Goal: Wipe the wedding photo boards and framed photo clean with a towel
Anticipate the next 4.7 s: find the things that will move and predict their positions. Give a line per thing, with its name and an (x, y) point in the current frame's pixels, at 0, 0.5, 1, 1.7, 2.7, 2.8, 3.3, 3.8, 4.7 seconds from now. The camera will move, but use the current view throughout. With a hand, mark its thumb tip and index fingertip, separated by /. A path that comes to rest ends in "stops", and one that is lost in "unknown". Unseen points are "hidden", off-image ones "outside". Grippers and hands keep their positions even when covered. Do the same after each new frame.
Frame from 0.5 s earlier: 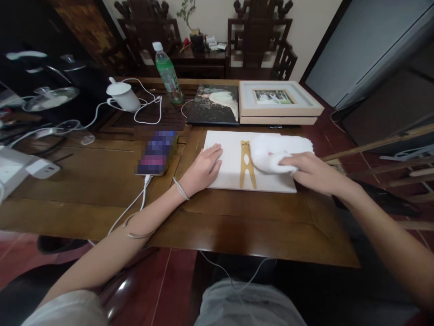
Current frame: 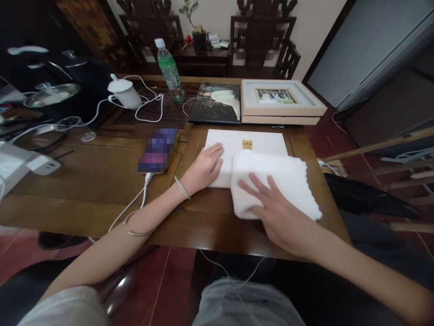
white towel: (273, 183) (261, 151) (262, 172) (258, 145) (258, 153) (258, 167) (258, 146) (239, 176) (245, 129)
left hand: (221, 161)/(227, 151) (221, 161)/(227, 151) (221, 161)/(227, 150) (221, 160)/(226, 145) (221, 161)/(224, 146) (220, 160)/(224, 147) (222, 159)/(225, 146) (205, 137)/(216, 135) (219, 158)/(225, 147)
right hand: (267, 217)/(245, 214) (272, 171)/(245, 175) (254, 200)/(235, 198) (245, 164)/(231, 160) (245, 176)/(233, 173) (247, 195)/(234, 193) (249, 166)/(233, 161) (236, 204)/(223, 209) (233, 133)/(230, 138)

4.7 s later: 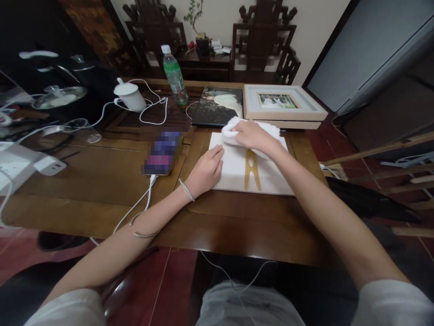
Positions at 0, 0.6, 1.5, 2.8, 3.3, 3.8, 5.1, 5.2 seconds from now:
white towel: (248, 133) (293, 180) (294, 185) (282, 141) (291, 167) (286, 154) (262, 145) (263, 158)
right hand: (236, 137)/(233, 141) (303, 208)/(281, 210) (308, 214)/(284, 219) (294, 159)/(282, 162) (299, 186)/(280, 186) (293, 176)/(279, 180) (256, 169)/(239, 166) (255, 185)/(239, 182)

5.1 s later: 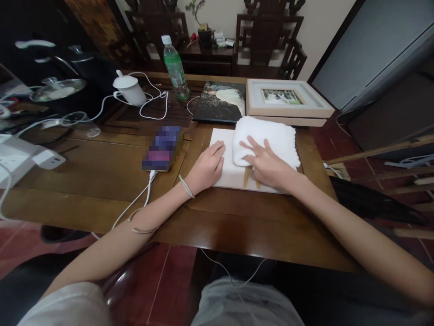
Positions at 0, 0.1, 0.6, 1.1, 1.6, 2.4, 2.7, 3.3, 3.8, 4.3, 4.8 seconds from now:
white towel: (265, 142) (266, 156) (265, 159) (262, 158) (262, 181) (260, 172) (260, 169) (240, 156) (261, 144) (250, 131) (300, 172)
left hand: (224, 158)/(230, 147) (224, 158)/(228, 147) (223, 158)/(229, 147) (224, 158)/(228, 147) (224, 158)/(229, 147) (224, 158)/(229, 147) (224, 158)/(230, 147) (209, 138)/(220, 128) (226, 157)/(232, 147) (224, 159)/(230, 149) (225, 159)/(229, 149)
right hand: (258, 167)/(241, 164) (257, 183)/(240, 180) (255, 185)/(237, 180) (248, 182)/(233, 177) (246, 206)/(233, 201) (241, 200)/(231, 194) (247, 196)/(232, 191) (231, 182)/(218, 181) (253, 160)/(241, 163) (240, 131)/(235, 139) (311, 197)/(291, 199)

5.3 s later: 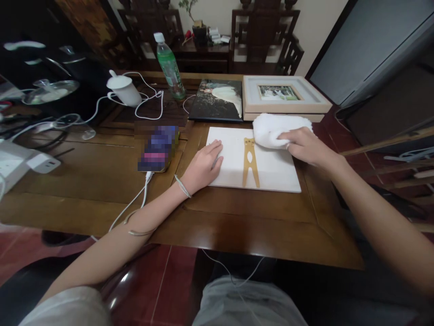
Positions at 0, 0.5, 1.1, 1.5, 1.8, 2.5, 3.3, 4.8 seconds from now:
white towel: (281, 130) (294, 169) (281, 131) (292, 168) (285, 172) (266, 177) (260, 144) (256, 160)
right hand: (289, 148)/(280, 150) (306, 198)/(291, 202) (288, 147)/(282, 150) (305, 197)/(298, 204) (306, 191)/(306, 198) (262, 211)/(241, 213) (253, 168)/(236, 166) (259, 179)/(241, 185)

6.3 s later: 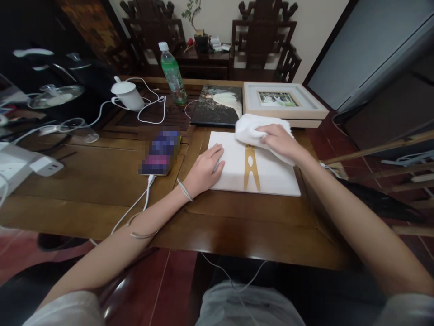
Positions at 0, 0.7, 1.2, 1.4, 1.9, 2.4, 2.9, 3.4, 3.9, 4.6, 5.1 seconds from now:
white towel: (263, 133) (288, 168) (283, 144) (294, 181) (280, 138) (293, 177) (282, 149) (272, 177) (260, 143) (260, 184) (258, 148)
right hand: (265, 140)/(257, 143) (301, 190)/(289, 197) (286, 164)/(278, 167) (303, 210)/(292, 214) (284, 154)/(278, 158) (287, 205)/(280, 207) (271, 164)/(274, 167) (266, 203)/(254, 203) (246, 157)/(241, 157) (256, 212)/(239, 212) (242, 167)/(232, 162)

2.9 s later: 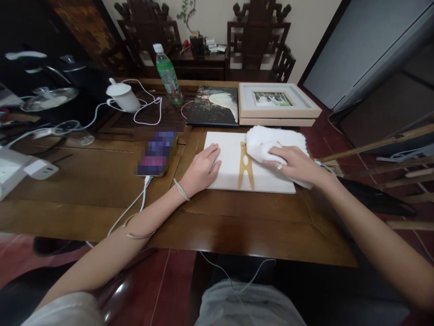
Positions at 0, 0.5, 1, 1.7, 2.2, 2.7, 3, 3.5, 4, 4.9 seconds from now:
white towel: (277, 148) (267, 175) (255, 142) (255, 182) (253, 147) (255, 181) (254, 142) (237, 178) (245, 138) (291, 168)
left hand: (219, 162)/(224, 151) (220, 162)/(224, 151) (219, 162)/(224, 150) (216, 164)/(223, 151) (219, 161)/(223, 151) (217, 161)/(224, 151) (219, 160)/(224, 150) (204, 142)/(213, 134) (220, 161)/(225, 151) (219, 162)/(225, 153)
right hand: (266, 163)/(269, 165) (262, 201)/(250, 201) (241, 156)/(237, 156) (252, 210)/(235, 210) (238, 166)/(229, 161) (248, 207)/(232, 204) (236, 153)/(231, 152) (234, 205)/(222, 212) (226, 141)/(228, 147) (285, 178)/(297, 189)

